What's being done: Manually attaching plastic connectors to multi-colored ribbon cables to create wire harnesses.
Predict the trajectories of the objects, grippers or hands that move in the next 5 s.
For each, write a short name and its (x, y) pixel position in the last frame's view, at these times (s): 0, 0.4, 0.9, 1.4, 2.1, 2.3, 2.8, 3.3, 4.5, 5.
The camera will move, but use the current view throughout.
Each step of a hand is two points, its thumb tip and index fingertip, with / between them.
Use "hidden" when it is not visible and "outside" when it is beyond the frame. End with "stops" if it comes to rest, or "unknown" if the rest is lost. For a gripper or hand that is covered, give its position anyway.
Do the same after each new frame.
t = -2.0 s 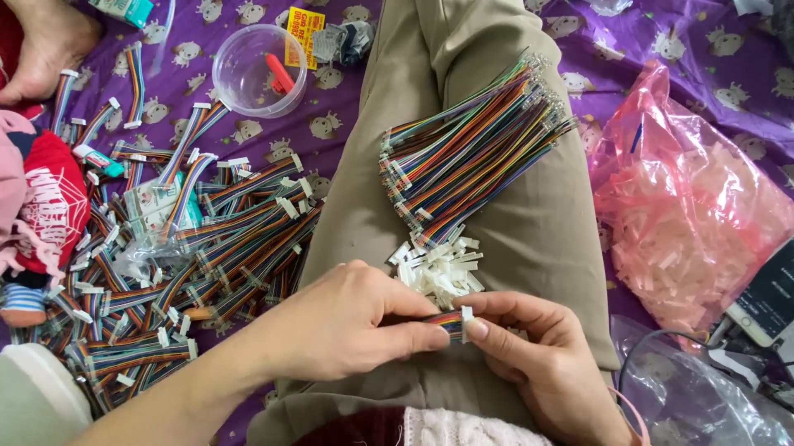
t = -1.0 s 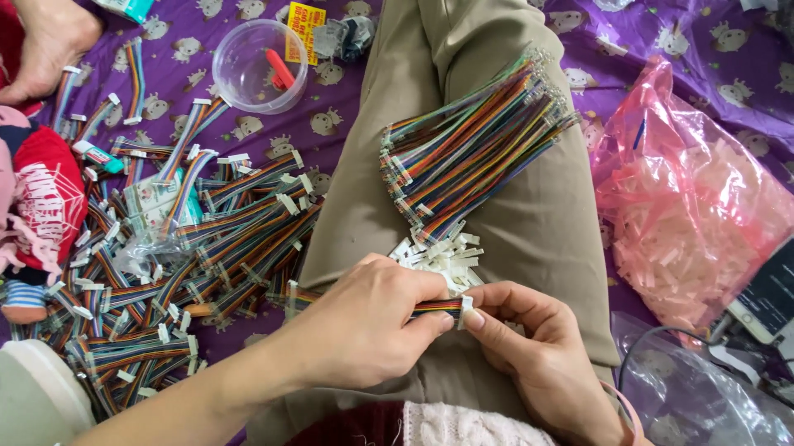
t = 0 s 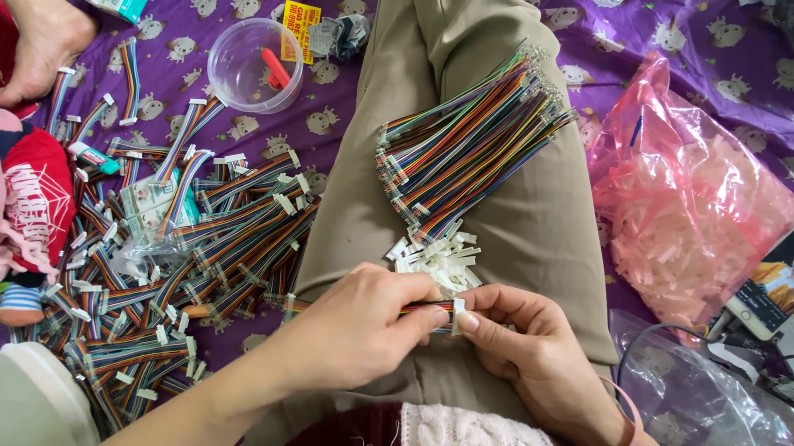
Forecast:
rainbow ribbon cable: (428, 308) (338, 275) (225, 233) stops
rainbow ribbon cable: hidden hidden hidden hidden (508, 220) (502, 221) (448, 230) (439, 251) (412, 345) (411, 347)
left hand: (437, 317)/(419, 328) (364, 238)/(367, 222) (425, 230)/(419, 231) (437, 237)/(432, 230) (474, 299)/(507, 295) (479, 310)/(502, 294) (463, 275)/(485, 272) (407, 155)/(450, 151) (474, 307)/(486, 328) (474, 315)/(488, 332)
right hand: (470, 324)/(457, 310) (480, 303)/(456, 297) (488, 292)/(467, 274) (495, 289)/(473, 263) (471, 326)/(460, 338) (473, 329)/(463, 339) (465, 340)/(460, 353) (458, 359)/(442, 361) (508, 295)/(486, 275) (501, 295)/(480, 290)

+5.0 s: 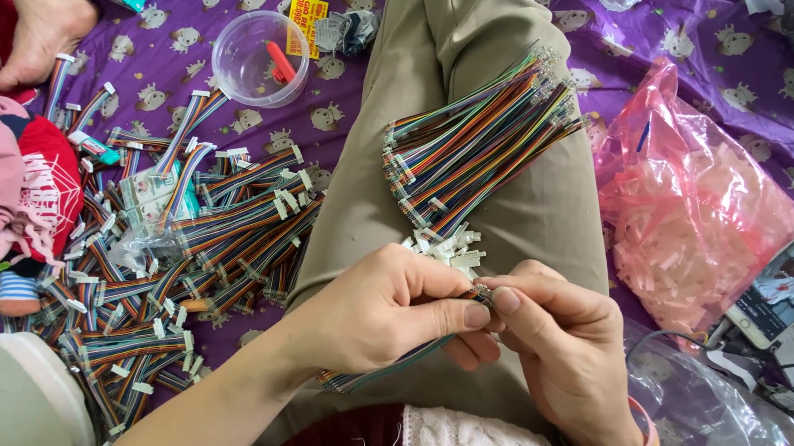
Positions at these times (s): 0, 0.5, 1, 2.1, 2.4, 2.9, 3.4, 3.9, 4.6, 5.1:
rainbow ribbon cable: (416, 349) (414, 355) (421, 333) (451, 331) (454, 333) (455, 335) (435, 330) (434, 326) (431, 331) (429, 330)
white plastic connector: hidden hidden hidden (466, 307) (466, 309) (455, 315) (458, 322) (457, 319) (454, 325) (454, 325)
left hand: (482, 318)/(495, 336) (498, 320)/(491, 352) (480, 309)/(493, 326) (442, 342)/(445, 358) (442, 344)/(446, 359) (440, 349)/(444, 364) (425, 344)/(420, 363) (426, 340)/(418, 358) (417, 349)/(414, 365) (417, 351)/(411, 366)
right hand: (508, 299)/(486, 293) (493, 308)/(476, 284) (502, 286)/(479, 289) (479, 315)/(457, 293) (477, 322)/(456, 295) (468, 333)/(446, 309) (476, 330)/(447, 311) (475, 329)/(447, 308) (467, 333)/(446, 317) (468, 336)/(444, 319)

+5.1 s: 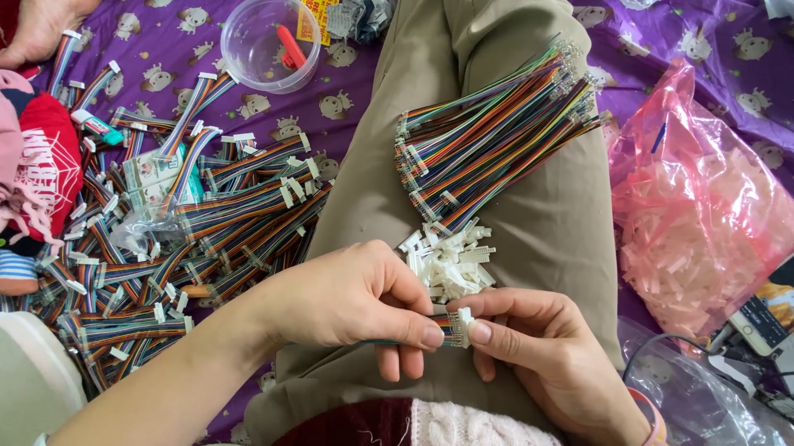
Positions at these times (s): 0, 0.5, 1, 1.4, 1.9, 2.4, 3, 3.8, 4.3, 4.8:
rainbow ribbon cable: (440, 326) (441, 326) (439, 323) (438, 319) (437, 313) (440, 306) (444, 307) (440, 302) (446, 313) (434, 308)
white plastic connector: (464, 322) (465, 322) (461, 321) (463, 318) (459, 312) (468, 306) (463, 309) (471, 302) (474, 309) (474, 310)
left hand: (430, 346)/(423, 361) (432, 342)/(425, 357) (431, 344)/(422, 358) (435, 339)/(420, 358) (434, 325)/(418, 351) (428, 319)/(407, 347) (435, 316)/(413, 340) (444, 315)/(416, 325) (437, 301)/(426, 309) (443, 307)/(425, 318)
right hand: (479, 333)/(454, 315) (479, 336)/(457, 314) (476, 331)/(455, 313) (476, 328)/(462, 311) (463, 327)/(453, 311) (473, 320)/(465, 306) (463, 327)/(456, 312) (475, 312)/(467, 298) (479, 318)/(469, 302) (475, 320)/(465, 305)

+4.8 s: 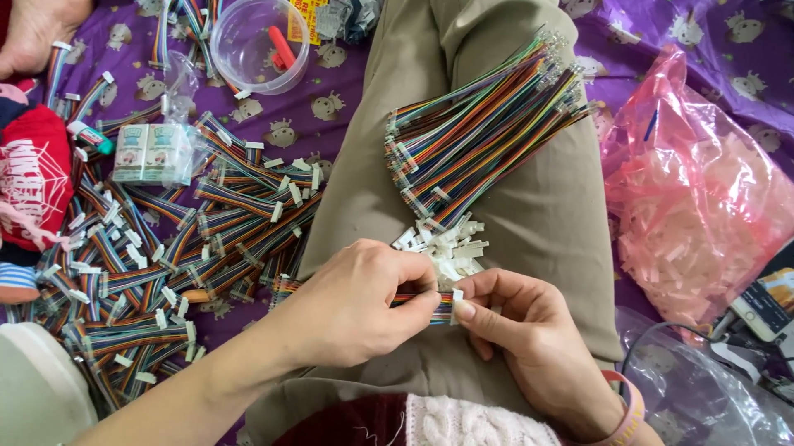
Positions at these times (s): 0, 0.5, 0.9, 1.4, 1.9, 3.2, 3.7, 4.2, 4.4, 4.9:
rainbow ribbon cable: (416, 304) (424, 311) (427, 307) (320, 196) hidden (323, 172) stops
rainbow ribbon cable: hidden hidden hidden hidden (538, 190) (449, 198) (433, 196) (416, 216) (408, 213) (439, 312)
white plastic connector: (457, 304) (451, 308) (451, 303) (294, 172) hidden (295, 212) stops
left hand: (429, 302)/(412, 314) (423, 297)/(409, 311) (425, 302)/(412, 313) (444, 226)/(435, 208) (471, 243)/(472, 244) (474, 279)/(502, 268) (466, 255)/(490, 261) (376, 119)/(407, 120) (408, 120)/(437, 123) (493, 288)/(496, 317)
right hand: (463, 313)/(453, 299) (461, 317)/(450, 304) (460, 311)/(449, 299) (460, 289)/(437, 286) (488, 277)/(460, 260) (473, 300)/(465, 306) (463, 299)/(464, 314) (460, 324)/(463, 334) (461, 320)/(446, 325) (514, 269)/(504, 268)

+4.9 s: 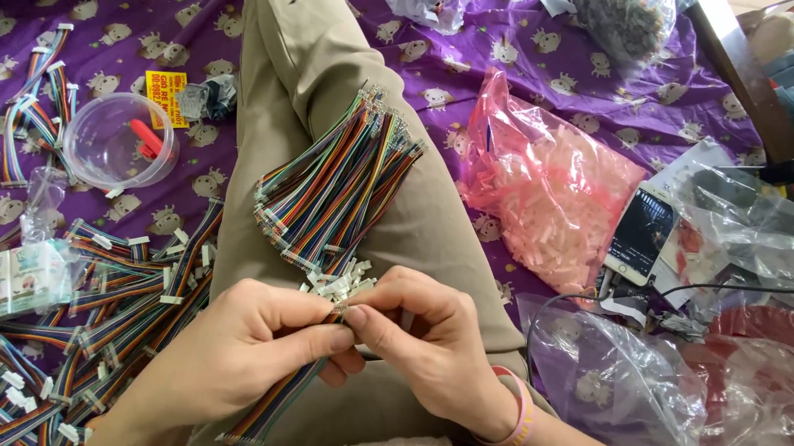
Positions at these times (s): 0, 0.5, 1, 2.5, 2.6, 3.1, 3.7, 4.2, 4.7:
rainbow ribbon cable: (292, 384) (295, 389) (298, 386) (308, 371) (345, 319) (353, 320) (349, 322) (341, 335) (339, 348)
white plastic connector: hidden hidden hidden hidden hidden hidden hidden (361, 312) (355, 336)
left hand: (344, 341)/(356, 367) (339, 349)/(355, 372) (345, 341)/(355, 366) (350, 325)/(368, 338) (356, 338)/(373, 348) (351, 334)/(367, 338) (342, 338)/(359, 349) (337, 352)/(351, 364) (338, 362)/(350, 374)
right hand: (356, 318)/(350, 319) (358, 332)/(354, 335) (356, 331)/(349, 326) (368, 309)/(345, 305) (368, 308)/(346, 305) (371, 302)/(352, 311) (383, 300)/(349, 291) (364, 324)/(338, 295) (363, 347)/(335, 329)

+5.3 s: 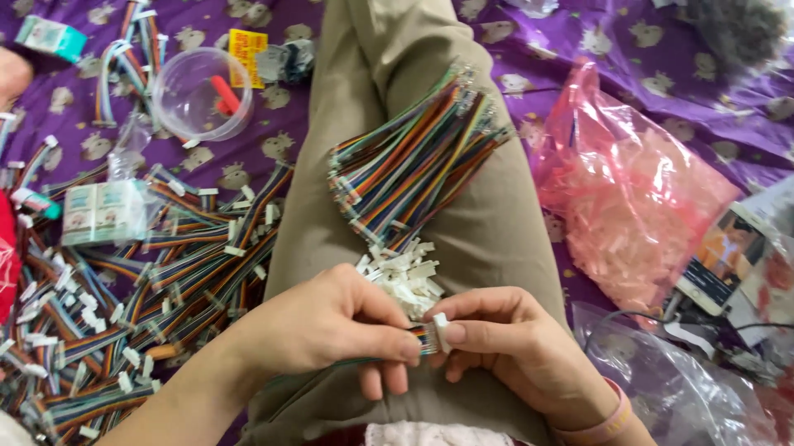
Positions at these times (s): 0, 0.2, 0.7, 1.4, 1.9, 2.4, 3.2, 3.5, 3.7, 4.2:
rainbow ribbon cable: (360, 359) (349, 360) (412, 334) (338, 355) (400, 334) (403, 331) (374, 344) (377, 346) (385, 346) (396, 333)
white plastic connector: (442, 331) (438, 330) (436, 328) (426, 330) (425, 333) (428, 328) (426, 328) (427, 329) (423, 331) (427, 323)
left hand: (411, 355)/(412, 372) (408, 353)/(407, 369) (405, 351)/(403, 371) (397, 349)/(389, 365) (396, 352)/(391, 371) (398, 345)/(385, 369) (388, 323)/(398, 333) (390, 320)/(390, 335) (393, 325)/(388, 337) (390, 325)/(387, 346)
right hand: (454, 332)/(434, 321) (451, 334)/(432, 322) (447, 334)/(428, 320) (437, 336)/(420, 323) (435, 338)/(419, 329) (436, 337)/(426, 325) (432, 336)/(421, 322) (434, 337)/(422, 322) (430, 339)/(418, 326) (432, 331)/(423, 319)

